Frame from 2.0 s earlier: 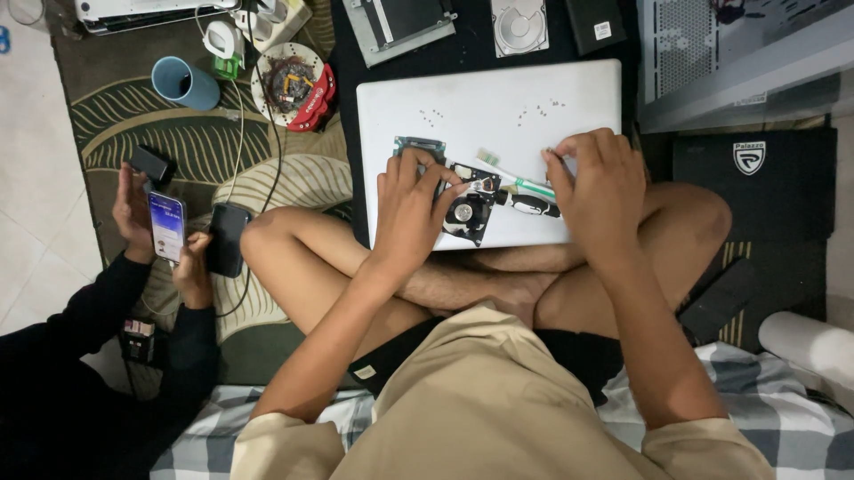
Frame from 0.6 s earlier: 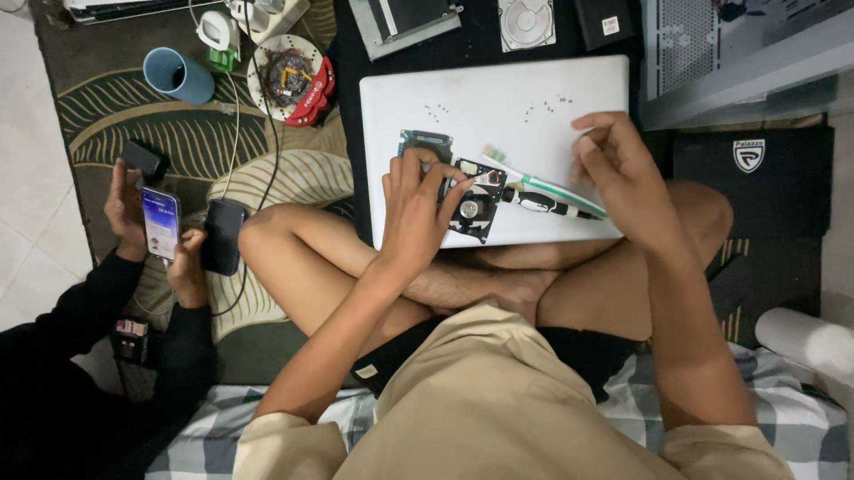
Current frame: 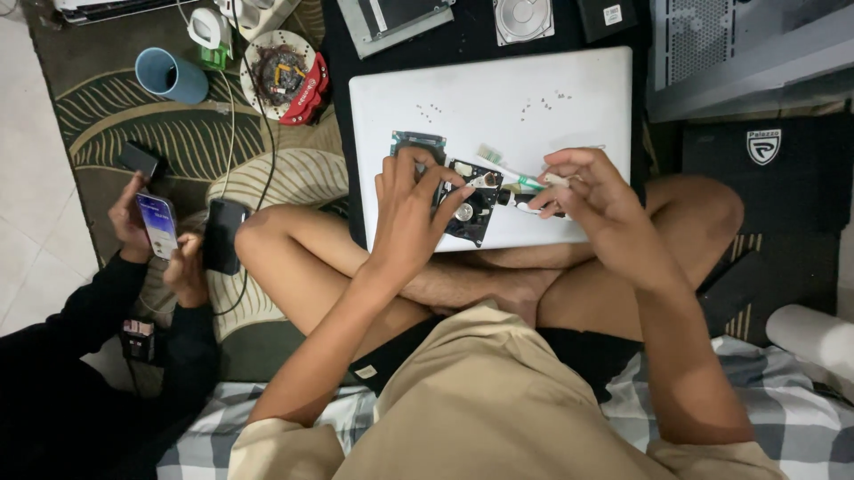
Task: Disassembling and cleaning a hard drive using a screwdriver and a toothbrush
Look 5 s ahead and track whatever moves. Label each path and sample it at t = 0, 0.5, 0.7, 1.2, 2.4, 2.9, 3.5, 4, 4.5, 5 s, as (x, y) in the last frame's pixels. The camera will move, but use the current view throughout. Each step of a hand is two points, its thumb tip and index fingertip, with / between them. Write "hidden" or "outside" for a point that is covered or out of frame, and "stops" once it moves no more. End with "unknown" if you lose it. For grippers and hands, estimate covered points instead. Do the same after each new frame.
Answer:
small silver magnet bracket: (555, 180) (507, 205) (507, 206) (501, 192) hidden (493, 182) (488, 185) (505, 195) (493, 184) (483, 181)
green and white toothbrush: (531, 183) (531, 183) (531, 183) (531, 183) (530, 170) (532, 170) (522, 166) (479, 131) stops
black and white screwdriver: (526, 201) hidden hidden hidden hidden hidden (533, 162) hidden hidden hidden
left hand: (473, 191)/(458, 187) (469, 189)/(457, 183) (470, 190)/(457, 187) (465, 191)/(453, 190) (466, 193)/(453, 194) (468, 190)/(455, 189) (476, 195)/(470, 169) (474, 195)/(473, 176) stops
right hand: (562, 189)/(548, 157) (521, 208)/(526, 163) (517, 209)/(527, 168) (512, 193)/(526, 152) (493, 200)/(503, 186) (491, 196)/(500, 190) (494, 197)/(496, 193) (506, 188)/(511, 170) (509, 186)/(508, 144) (500, 179)/(494, 128)

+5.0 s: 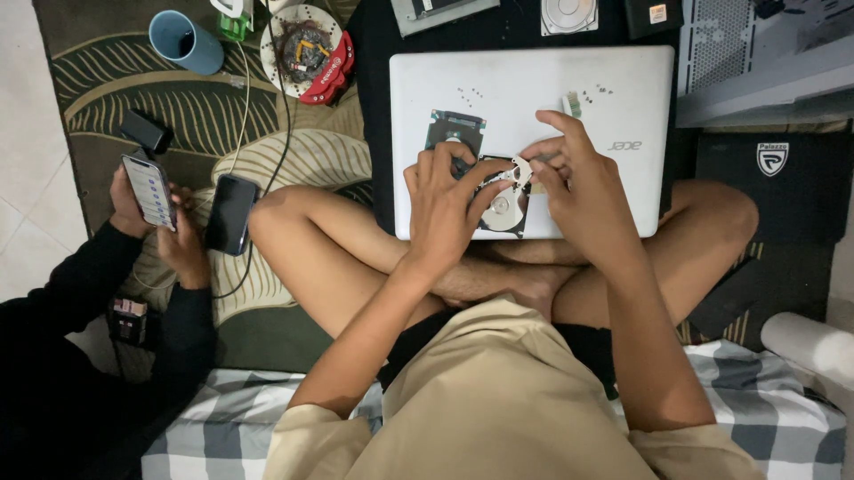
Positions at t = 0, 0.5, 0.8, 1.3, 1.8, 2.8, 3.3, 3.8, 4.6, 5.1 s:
left hand: (508, 184)/(511, 168) (509, 184)/(510, 169) (509, 185)/(505, 165) (505, 188)/(498, 172) (502, 183)/(495, 180) (503, 184)/(494, 172) (512, 195)/(516, 167) (511, 197)/(509, 159) (529, 248)/(509, 161) (525, 247)/(510, 164)
right hand: (540, 170)/(539, 117) (528, 169)/(536, 119) (531, 171)/(537, 122) (534, 168)/(540, 119) (530, 177)/(532, 136) (535, 186)/(522, 157) (558, 235)/(526, 192) (559, 241)/(526, 185) (542, 249)/(541, 224) (518, 224)/(534, 207)

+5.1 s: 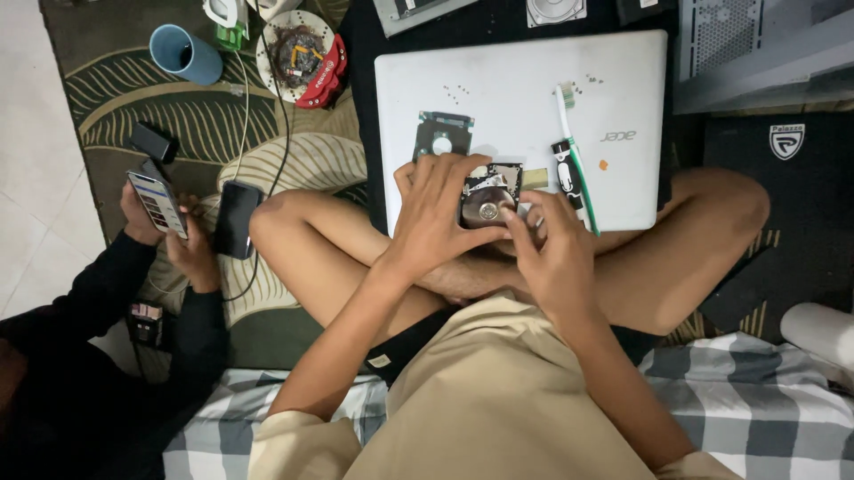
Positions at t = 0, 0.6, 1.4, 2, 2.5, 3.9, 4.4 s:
open hard drive: (490, 199) (525, 184) (518, 252) (525, 260) (522, 268) (529, 264) (522, 269)
small silver magnet bracket: (507, 175) (543, 153) (532, 221) (540, 231) (535, 242) (541, 235) (533, 240)
left hand: (512, 239)/(490, 155) (431, 174)/(442, 138) (508, 243)/(505, 199) (516, 253)/(516, 218) (518, 251)/(513, 234) (522, 266)/(513, 232) (512, 249)/(504, 231)
right hand: (502, 215)/(518, 198) (552, 191)/(553, 181) (552, 252)/(554, 236) (558, 234)/(553, 233) (547, 248)/(550, 244) (551, 243)/(553, 225) (561, 246)/(572, 229)

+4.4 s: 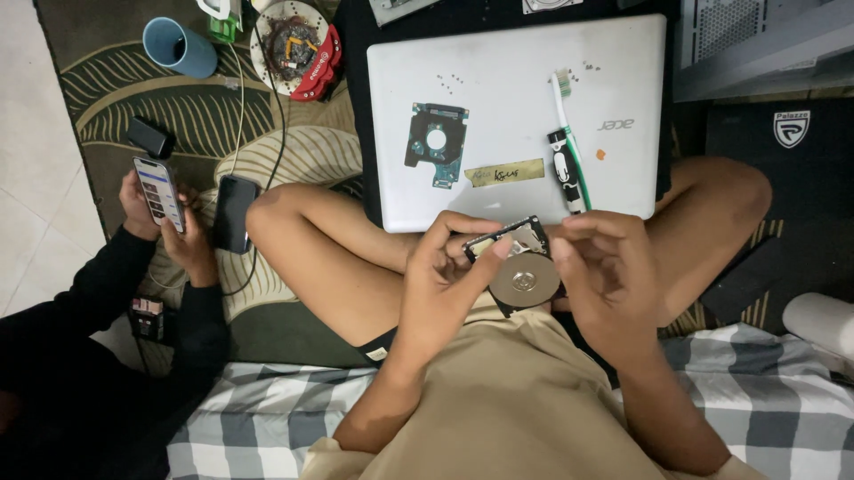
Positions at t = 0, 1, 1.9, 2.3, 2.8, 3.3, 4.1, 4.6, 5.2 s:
small silver magnet bracket: (526, 236) (528, 233) (529, 235) (537, 247) (538, 242) (546, 234) stops
left hand: (505, 246)/(497, 227) (509, 236)/(502, 229) (510, 238)/(505, 230) (518, 250)/(513, 242) (510, 246)/(515, 237) (521, 256)/(515, 210) stops
right hand: (555, 242)/(566, 224) (561, 237)/(576, 221) (548, 243)/(571, 219) (538, 251)/(529, 224) (540, 247)/(534, 223) (558, 238)/(554, 214) (554, 238)/(552, 214) (557, 238)/(550, 215) (553, 244)/(552, 214)

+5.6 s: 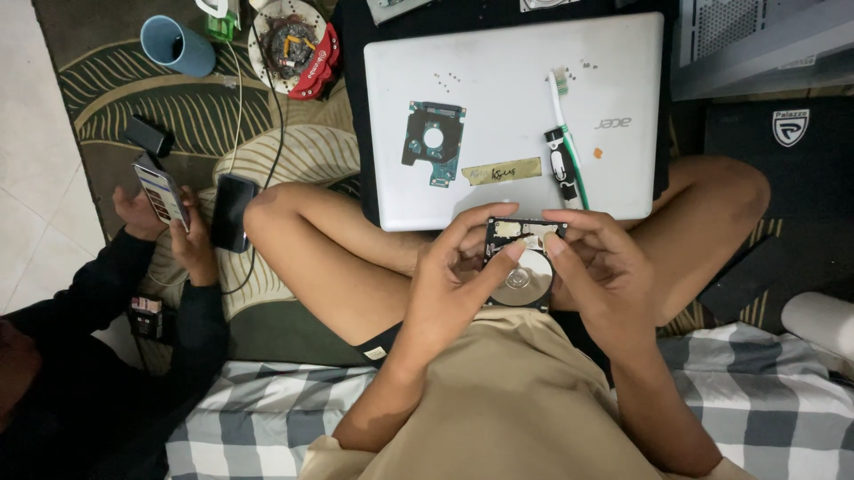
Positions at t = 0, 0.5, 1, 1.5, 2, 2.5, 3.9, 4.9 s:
open hard drive: (522, 264) (500, 257) (484, 226) (492, 199) (494, 193) stops
small silver magnet bracket: (543, 233) (519, 228) (494, 196) (506, 171) (507, 166) stops
green and white toothbrush: (568, 143) (568, 143) (568, 143) (568, 143) (568, 143) (568, 143) (606, 153) outside
left hand: (520, 256)/(514, 207) (489, 243)/(486, 198) (458, 226)/(451, 182) (366, 235)/(372, 219) (365, 230)/(367, 219) (366, 227)/(366, 216) stops
right hand: (549, 245)/(548, 216) (540, 245)/(534, 200) (518, 262)/(509, 244) (515, 243)/(521, 213) (499, 253)/(514, 197) (603, 207)/(616, 198) (617, 211)/(584, 214) outside

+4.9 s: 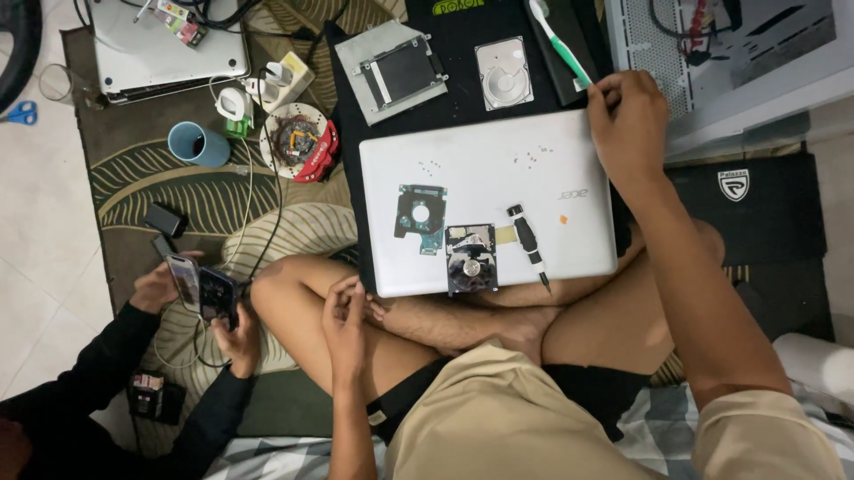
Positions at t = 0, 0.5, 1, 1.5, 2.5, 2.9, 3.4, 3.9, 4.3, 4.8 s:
green and white toothbrush: (562, 48) (555, 77) stops
black and white screwdriver: (527, 240) (527, 240) (529, 235) (602, 203) (589, 189) (605, 227) (637, 307) (662, 331) (644, 330) (640, 333)
left hand: (360, 290)/(361, 278) (359, 290)/(360, 279) (360, 289)/(359, 279) (360, 290)/(359, 280) (357, 291)/(356, 282) (337, 285)/(360, 287) (518, 321)/(513, 294) (512, 314)/(512, 305) stops
right hand: (596, 93)/(601, 95) (587, 142)/(604, 150) (519, 257)/(550, 247) (569, 205)/(570, 212) (564, 188)/(569, 184) (586, 226)/(585, 212) (609, 314)/(707, 285) (634, 311)/(740, 318) (624, 319)/(729, 320) (617, 318)/(699, 336)

